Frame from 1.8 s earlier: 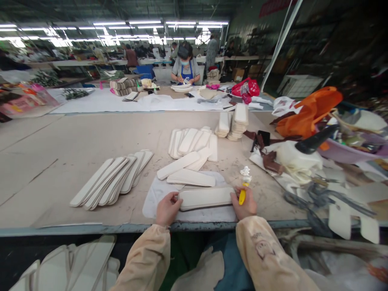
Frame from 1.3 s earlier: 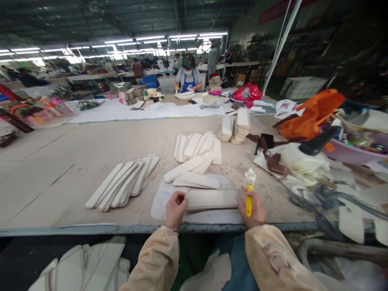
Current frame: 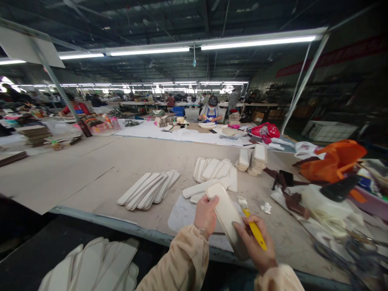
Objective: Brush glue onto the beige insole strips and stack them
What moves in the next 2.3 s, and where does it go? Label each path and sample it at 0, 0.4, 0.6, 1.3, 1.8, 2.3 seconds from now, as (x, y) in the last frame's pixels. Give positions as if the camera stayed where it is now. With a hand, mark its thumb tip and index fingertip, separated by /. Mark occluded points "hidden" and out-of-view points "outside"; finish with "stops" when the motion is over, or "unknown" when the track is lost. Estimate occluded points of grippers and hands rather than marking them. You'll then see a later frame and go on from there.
yellow-handled glue brush: (253, 226) (259, 228) (265, 236) (260, 235) (262, 238) (259, 239)
white insole strip with beige backing: (229, 219) (224, 213) (220, 213) (219, 213) (220, 215) (214, 219)
left hand: (222, 196)/(220, 193) (212, 192)/(209, 188) (200, 193)/(199, 187) (200, 193)/(197, 190) (207, 199)/(202, 192) (206, 204)/(203, 199)
right hand: (237, 224)/(247, 223) (244, 231)/(254, 227) (251, 237)/(260, 233) (242, 236)/(254, 232) stops

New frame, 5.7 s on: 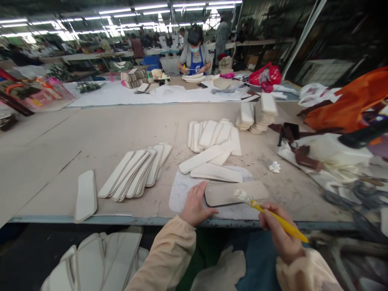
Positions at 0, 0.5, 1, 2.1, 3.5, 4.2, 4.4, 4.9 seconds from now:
yellow-handled glue brush: (271, 215) (236, 194) (245, 190) (236, 197) (312, 202) (349, 231) (349, 231) (350, 234)
white insole strip: (216, 172) (216, 172) (216, 172) (216, 172) (216, 172) (219, 167) (217, 166) (219, 163)
left hand: (217, 213)/(209, 184) (216, 208)/(208, 180) (214, 206)/(208, 178) (214, 207)/(208, 179) (213, 205)/(209, 183) (208, 172)/(210, 168) (209, 169)/(207, 168) (204, 168)/(210, 169)
right hand: (265, 212)/(262, 209) (233, 189)/(230, 193) (241, 185)/(240, 190) (231, 191)/(231, 198) (307, 194)/(301, 200) (340, 220)/(327, 219) (340, 221)/(329, 222) (340, 224)/(329, 223)

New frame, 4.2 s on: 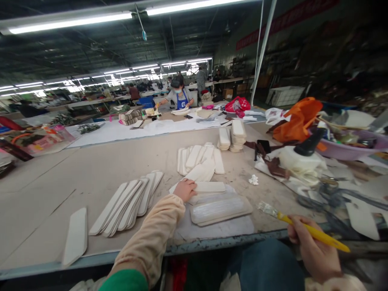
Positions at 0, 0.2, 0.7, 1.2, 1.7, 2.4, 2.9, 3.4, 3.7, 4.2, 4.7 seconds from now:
yellow-handled glue brush: (303, 227) (303, 228) (306, 230) (303, 231) (298, 229) (270, 218) (253, 200) (247, 196) stops
white insole strip: (205, 187) (203, 186) (204, 183) (202, 184) (198, 174) (230, 240) (219, 210) stops
left hand: (197, 193)/(198, 189) (197, 190)/(195, 189) (191, 189)/(197, 190) (192, 189)/(194, 193) (184, 174)/(184, 175) (215, 238)/(216, 235) (194, 212)/(190, 210) (194, 211)/(192, 208) (192, 209)/(190, 208) (194, 214)/(192, 211) (194, 214)/(191, 212)
right hand: (293, 218)/(290, 221) (294, 219)/(292, 223) (295, 222)/(293, 224) (292, 223)/(290, 224) (286, 221)/(284, 223) (253, 216)/(265, 214) (241, 199)/(249, 199) (238, 197)/(243, 196) stops

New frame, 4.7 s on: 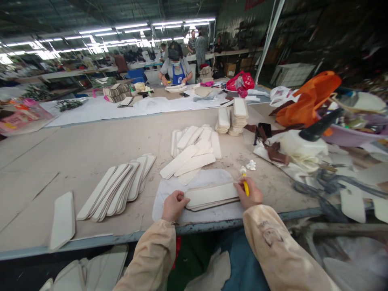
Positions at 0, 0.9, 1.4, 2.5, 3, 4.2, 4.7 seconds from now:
yellow-handled glue brush: (246, 184) (209, 199) (238, 190) (244, 182) (240, 182) (246, 216) (255, 226)
white insole strip: (212, 195) (216, 194) (211, 196) (213, 195) (212, 195) (193, 234) (193, 247)
beige insole strip: hidden hidden hidden hidden hidden (195, 229) (195, 242)
left hand: (187, 199)/(185, 197) (187, 198)/(184, 196) (187, 199)/(185, 198) (188, 198)/(186, 200) (187, 198)/(186, 200) (161, 188)/(167, 182) (158, 196)/(159, 193)
right hand: (236, 183)/(240, 181) (205, 207)/(207, 202) (231, 194)/(233, 189) (236, 186)/(238, 183) (234, 187)/(237, 184) (233, 226)/(242, 212) (236, 231)/(248, 219)

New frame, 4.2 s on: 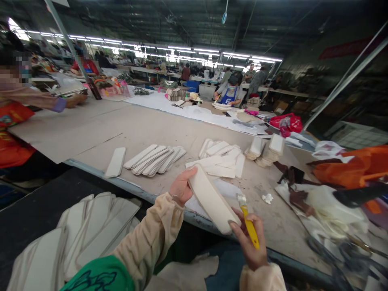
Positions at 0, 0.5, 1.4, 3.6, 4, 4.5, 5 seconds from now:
yellow-handled glue brush: (249, 223) (254, 234) (250, 232) (262, 241) (238, 207) (223, 196) (260, 209)
white insole strip: (213, 200) (211, 207) (207, 206) (124, 158) (128, 160) stops
beige insole strip: (212, 202) (209, 210) (205, 208) (124, 159) (127, 161) stops
left hand: (198, 167)/(201, 166) (191, 173)/(191, 172) (191, 179)/(192, 175) (134, 151)/(131, 152) (203, 209)/(204, 186) (206, 206)/(208, 190) (205, 205)/(207, 190)
right hand: (235, 224)/(247, 220) (236, 228)/(249, 227) (233, 228)/(248, 226) (255, 232)/(255, 234) (239, 203)/(232, 205) (222, 188)/(218, 195) (258, 203)/(255, 212)

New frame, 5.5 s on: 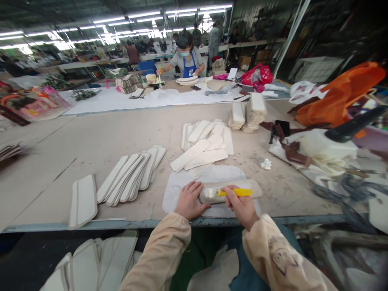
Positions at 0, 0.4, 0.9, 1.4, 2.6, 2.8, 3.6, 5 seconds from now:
yellow-handled glue brush: (229, 192) (249, 192) (273, 188) (231, 204) (223, 194) (239, 191) (268, 191) (322, 206)
left hand: (209, 206)/(204, 186) (208, 205)/(204, 186) (208, 204)/(205, 186) (208, 204)/(204, 186) (210, 208)/(204, 187) (210, 208)/(205, 187) (208, 205)/(204, 187) (202, 196)/(201, 185)
right hand: (227, 187)/(224, 193) (243, 187)/(244, 197) (264, 186)/(264, 184) (228, 202)/(224, 197) (222, 188)/(220, 194) (231, 186)/(228, 191) (262, 188)/(261, 187) (300, 202)/(297, 196)

